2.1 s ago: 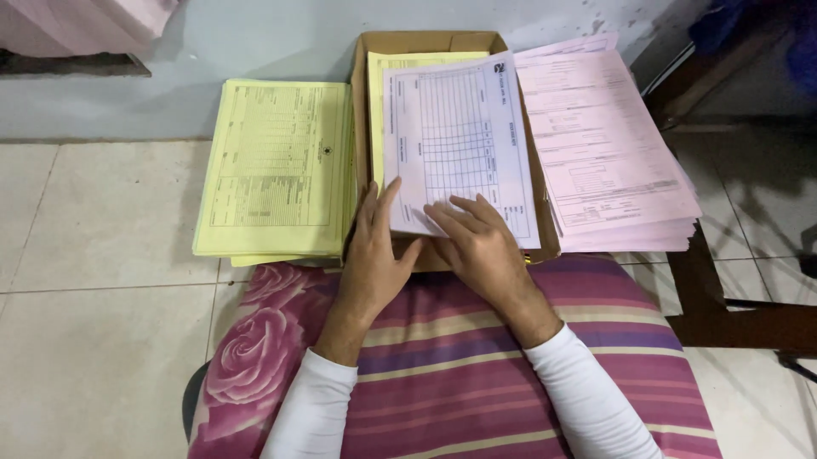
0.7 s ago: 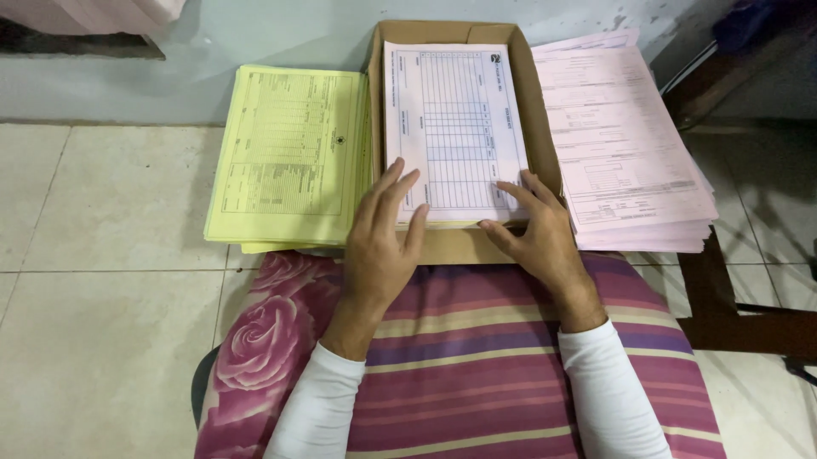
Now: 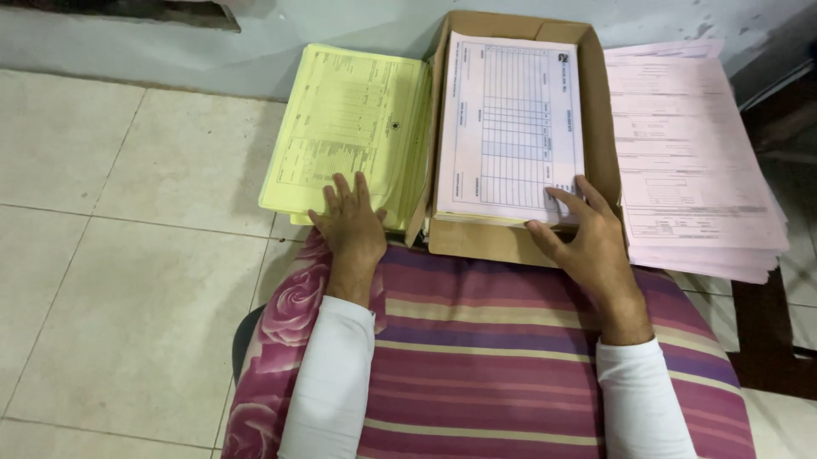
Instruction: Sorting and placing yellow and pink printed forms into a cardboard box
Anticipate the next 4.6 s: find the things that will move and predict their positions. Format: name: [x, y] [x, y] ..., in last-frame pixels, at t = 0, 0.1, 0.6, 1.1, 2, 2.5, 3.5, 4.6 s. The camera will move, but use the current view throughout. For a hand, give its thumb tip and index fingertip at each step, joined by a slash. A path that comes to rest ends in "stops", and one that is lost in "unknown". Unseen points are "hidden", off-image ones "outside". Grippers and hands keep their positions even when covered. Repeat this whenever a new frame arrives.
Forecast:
yellow form with black emblem: [345, 131] [349, 131] [354, 122] [492, 144] [541, 135] [540, 130] [552, 127] [552, 127]
left hand: [380, 207]/[357, 174] [372, 205]/[355, 172] [367, 155]/[371, 141] [519, 234]/[536, 220] [506, 232]/[486, 187] [480, 217]/[475, 190] [481, 213]/[474, 183] [482, 214]/[470, 181]
right hand: [529, 228]/[549, 189] [531, 228]/[549, 189] [534, 224]/[558, 185] [550, 209]/[546, 213] [570, 232]/[572, 186] [545, 225]/[562, 189] [544, 223]/[556, 190] [650, 195]/[678, 173]

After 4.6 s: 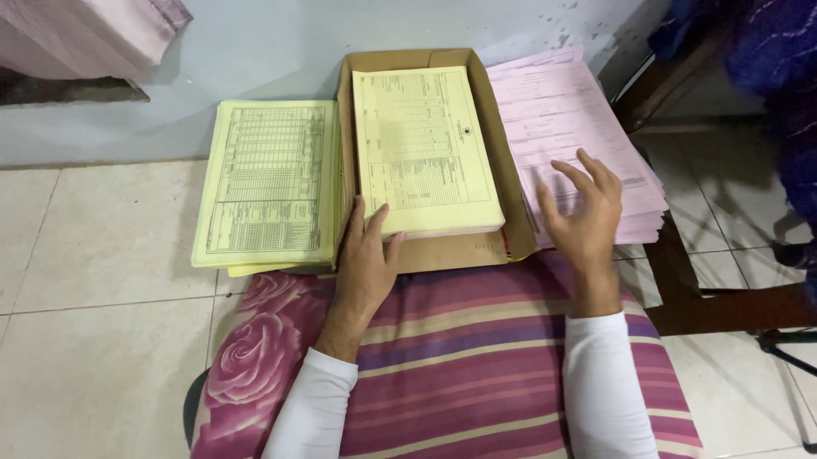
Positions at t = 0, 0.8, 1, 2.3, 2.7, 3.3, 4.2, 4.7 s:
pink form with sections and boxes: [568, 138] [575, 140] [574, 140] [493, 134] [424, 165] [422, 155] [417, 150] [414, 151]
left hand: [403, 233]/[385, 205] [403, 235]/[387, 204] [403, 234]/[387, 205] [404, 239]/[371, 192] [399, 251]/[376, 194] [409, 240]/[384, 209] [402, 238]/[381, 201] [439, 269]/[437, 228]
right hand: [541, 187]/[556, 165] [543, 227]/[560, 193] [546, 222]/[557, 193] [504, 208]/[494, 196] [423, 242]/[416, 226] [449, 242]/[466, 192] [453, 231]/[463, 202] [445, 227]/[460, 210]

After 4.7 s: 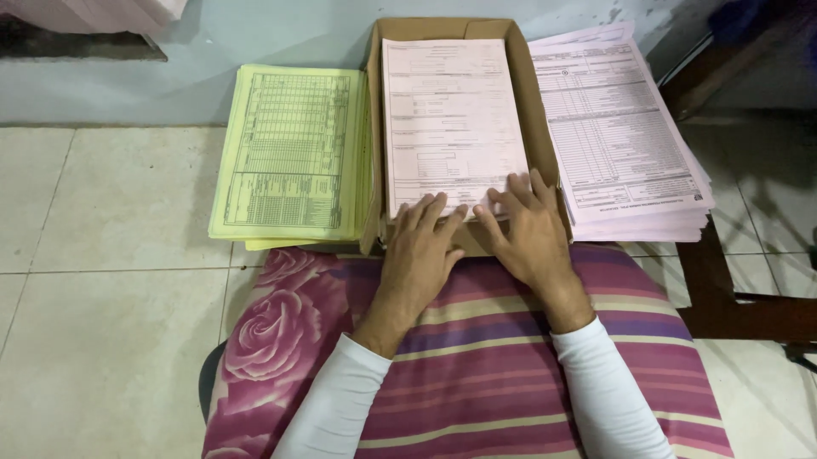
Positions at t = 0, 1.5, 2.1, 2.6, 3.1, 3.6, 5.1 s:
yellow form with dense grid: [291, 152] [291, 152] [291, 152] [291, 152] [294, 147] [405, 171] [460, 137]
left hand: [463, 253]/[465, 210] [492, 285]/[496, 236] [464, 216]/[469, 189] [349, 208]/[299, 185] [289, 211]/[290, 186] [448, 219]/[461, 206] [450, 226]/[430, 190]
right hand: [474, 209]/[491, 192] [450, 148]/[462, 121] [488, 232]/[490, 201] [478, 231]/[476, 202] [477, 232]/[474, 203] [487, 228]/[493, 214] [504, 225]/[521, 183]

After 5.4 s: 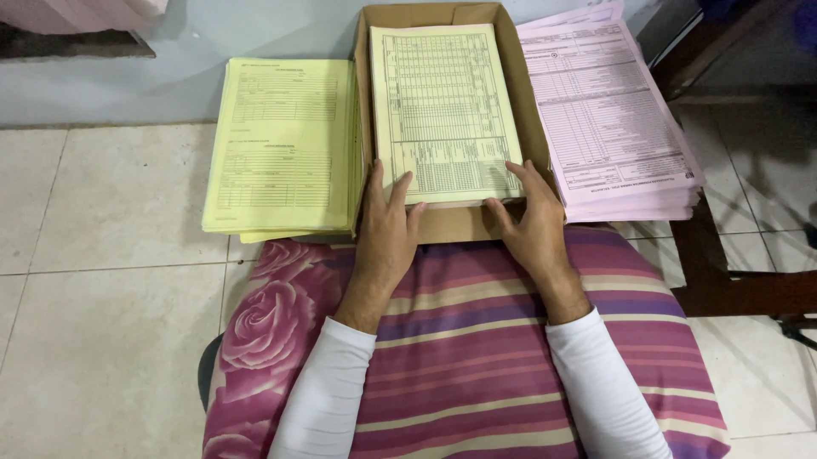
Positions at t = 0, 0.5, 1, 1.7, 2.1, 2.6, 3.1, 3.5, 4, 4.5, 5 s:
pink form with dense black table: [604, 111] [604, 111] [620, 106] [629, 99] [625, 114] [502, 105] [447, 126] [451, 123] [449, 113] stops
left hand: [422, 203]/[409, 172] [419, 202]/[406, 174] [425, 209]/[405, 174] [423, 210]/[406, 174] [428, 210]/[410, 173] [424, 213]/[396, 154] [433, 229]/[415, 173] [449, 224]/[416, 177] [431, 209]/[412, 169] [426, 207]/[412, 169] [425, 206]/[411, 166]
right hand: [490, 201]/[508, 161] [493, 197]/[513, 159] [566, 187]/[596, 159] [574, 188]/[597, 160] [639, 170]/[639, 162] [457, 206]/[444, 198] [463, 223]/[470, 176] [472, 223]/[492, 172] [484, 209]/[501, 169] [486, 201]/[499, 169] [476, 204]/[484, 175]

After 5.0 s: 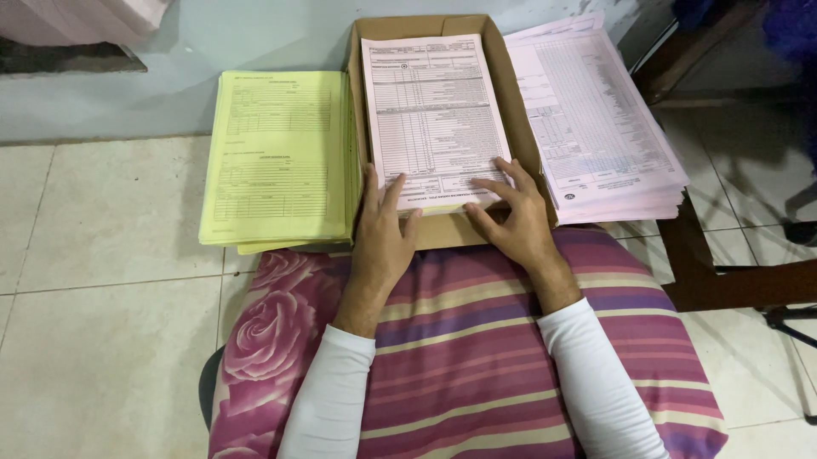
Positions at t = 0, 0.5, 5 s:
pink form with dense black table: [434, 121] [434, 121] [407, 127]
left hand: [418, 211]/[404, 174] [443, 240]/[446, 201] unknown
right hand: [466, 208]/[473, 180] [463, 206]/[470, 183] [407, 110]/[412, 70]

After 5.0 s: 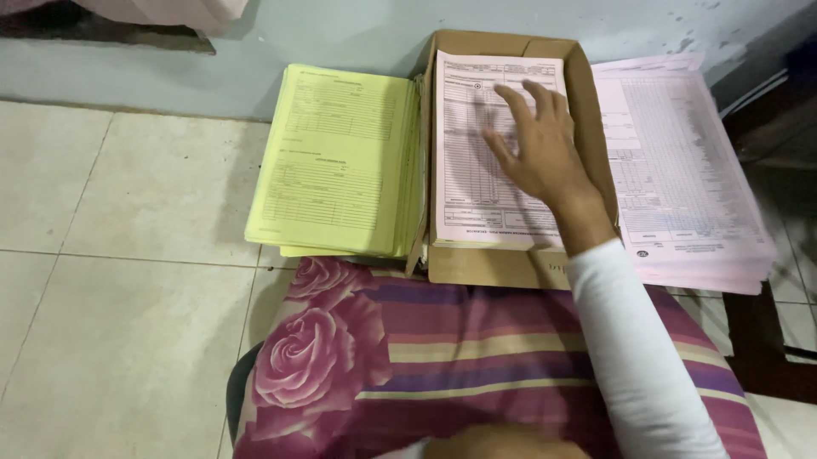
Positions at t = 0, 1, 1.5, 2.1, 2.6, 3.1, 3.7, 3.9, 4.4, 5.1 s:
yellow form with two lined sections: [336, 158] [305, 158] [345, 150] [490, 159] [498, 156] [507, 156] stops
right hand: [486, 133]/[496, 91] [535, 217]/[540, 191] [538, 214]/[545, 191] [547, 226]/[540, 214] [567, 216]/[558, 201] [565, 256]/[549, 214] [523, 246]/[528, 212] [522, 244]/[524, 212] [518, 243]/[522, 217] [615, 258]/[641, 220]

